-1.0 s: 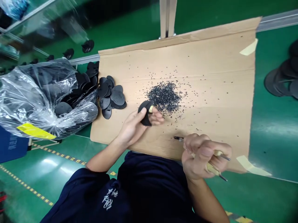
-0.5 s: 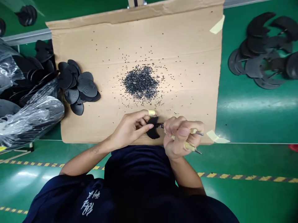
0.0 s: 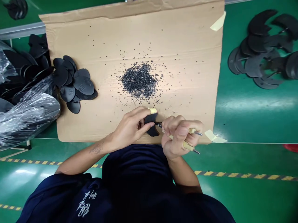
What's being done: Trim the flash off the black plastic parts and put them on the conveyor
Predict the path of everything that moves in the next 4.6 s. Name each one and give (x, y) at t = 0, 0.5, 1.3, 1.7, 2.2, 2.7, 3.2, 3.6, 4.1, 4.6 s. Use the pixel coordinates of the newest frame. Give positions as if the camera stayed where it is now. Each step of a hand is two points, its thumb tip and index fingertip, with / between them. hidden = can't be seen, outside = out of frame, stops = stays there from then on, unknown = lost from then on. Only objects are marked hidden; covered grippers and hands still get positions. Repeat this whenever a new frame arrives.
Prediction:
black crescent-shaped plastic part: (150, 125) (149, 124) (145, 125) (145, 122) (149, 121) (149, 121) (149, 120) (149, 121) (146, 120) (146, 121)
left hand: (153, 120)/(158, 112) (151, 119)/(158, 112) (150, 122)/(150, 116) (150, 122)/(149, 114) (152, 122)/(147, 127) (152, 121)/(150, 123) (153, 121)/(151, 121) (154, 124)/(149, 123) (150, 122)/(147, 123) (150, 122)/(144, 124)
right hand: (183, 125)/(179, 133) (189, 122)/(184, 130) (184, 123)/(180, 131) (185, 123)/(180, 130) (184, 123)/(181, 131) (185, 122)/(181, 130) (188, 121)/(184, 129) (190, 121)/(183, 129) stops

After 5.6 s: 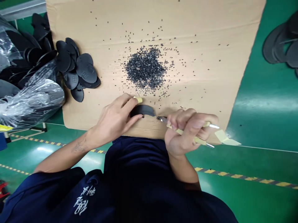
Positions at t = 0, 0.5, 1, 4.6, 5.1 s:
black crescent-shaped plastic part: (142, 111) (157, 112) (158, 110) (144, 107) (144, 107)
left hand: (142, 114)/(142, 105) (161, 117)/(160, 117) (151, 116)/(154, 111) unknown
right hand: (200, 115)/(191, 124) (230, 114)/(207, 123) (159, 114)/(161, 116) (191, 97)/(183, 102) (188, 96)/(181, 102)

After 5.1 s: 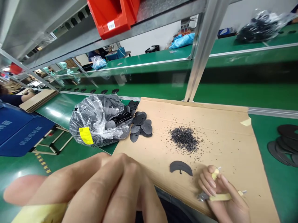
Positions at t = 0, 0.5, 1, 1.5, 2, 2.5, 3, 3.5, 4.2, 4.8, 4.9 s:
black crescent-shaped plastic part: (181, 167) (181, 167) (181, 167) (181, 167) (181, 167) (181, 167) (181, 167) (181, 167) (187, 180) (186, 176) (186, 176)
yellow-handled flush cutters: (215, 189) (210, 187) (202, 185) (197, 187) (192, 188) (197, 210) outside outside (296, 221) (217, 187) (215, 190)
thin dark scraper blade: hidden hidden hidden hidden hidden hidden hidden hidden (273, 205) (204, 178) (204, 178)
right hand: (217, 169)/(212, 172) (214, 168)/(209, 172) (205, 164)/(200, 170) (196, 162)/(192, 169) (189, 162)/(190, 173) (198, 196)/(195, 191) outside outside (282, 206)/(273, 202) (209, 179)/(206, 176) (206, 180)/(204, 178)

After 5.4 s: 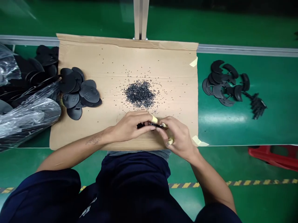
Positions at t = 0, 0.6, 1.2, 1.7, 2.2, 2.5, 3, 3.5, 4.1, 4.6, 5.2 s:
black crescent-shaped plastic part: (143, 126) (146, 126) (146, 126) (140, 127) (131, 87) (130, 89) (135, 88) (137, 91) (137, 92) (135, 93) (137, 95)
yellow-handled flush cutters: (168, 134) (169, 130) (173, 121) (178, 117) stops
thin dark scraper blade: (157, 125) (153, 124) (151, 120) (136, 95) (135, 101) (135, 103) (137, 105) (137, 105) (137, 108) (138, 111) (138, 111)
left hand: (157, 127)/(156, 124) (153, 125)/(153, 121) (151, 121)/(151, 118) (137, 96)/(135, 91) (132, 100)/(137, 105) (138, 102)/(132, 107) (137, 104)/(138, 108) (137, 106)/(136, 110) (141, 110)/(139, 111) (141, 112)/(138, 111) (142, 113)/(141, 111)
right hand: (157, 128)/(155, 125) (153, 126)/(153, 120) (158, 140)/(167, 101) (142, 128)/(140, 125) (142, 94)/(140, 105) (138, 103)/(143, 103) (138, 104)/(146, 106) (139, 104)/(148, 109) (139, 105)/(147, 110) (138, 107)/(147, 110) (138, 108)/(149, 111)

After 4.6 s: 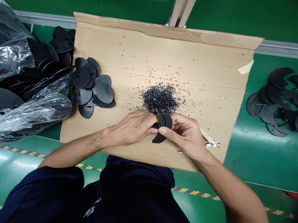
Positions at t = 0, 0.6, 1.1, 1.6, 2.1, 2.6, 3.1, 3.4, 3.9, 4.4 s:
left hand: (160, 132)/(154, 124) (160, 133)/(157, 126) (158, 136)/(153, 130) (158, 134)/(148, 131) (158, 131)/(152, 127) (156, 130)/(152, 128) (153, 128)/(150, 130) (154, 130)/(151, 130) (157, 127)/(153, 124) (155, 126)/(150, 125)
right hand: (158, 129)/(167, 131) (158, 129)/(169, 131) (158, 133)/(164, 134) (156, 133)/(164, 136) (158, 131)/(161, 132) (156, 130)/(159, 131) (156, 127)/(159, 129) (155, 128)/(159, 130) (162, 122)/(162, 125) (157, 125)/(161, 125)

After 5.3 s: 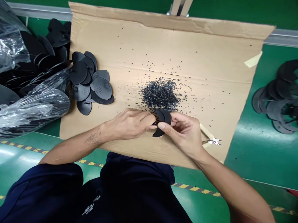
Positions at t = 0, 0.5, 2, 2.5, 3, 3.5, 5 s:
black crescent-shaped plastic part: (164, 120) (167, 118) (159, 131) stops
yellow-handled flush cutters: (208, 139) (208, 139) (208, 139) (208, 139) (201, 142) (195, 148) (214, 214)
thin dark scraper blade: (154, 124) (156, 120) hidden hidden (177, 147) stops
black crescent-shaped plastic part: hidden hidden (277, 120) (197, 168) (141, 160) (158, 153) hidden
left hand: (156, 125)/(149, 123) (158, 123)/(153, 119) (175, 142)/(181, 144) (227, 182)/(203, 153) (151, 159)/(145, 156) (164, 157)/(170, 152) unknown
right hand: (156, 125)/(160, 124) (164, 119)/(164, 121) (262, 124)/(267, 123) (198, 171)/(191, 165) (192, 155)/(195, 135) (195, 161)/(190, 141) unknown

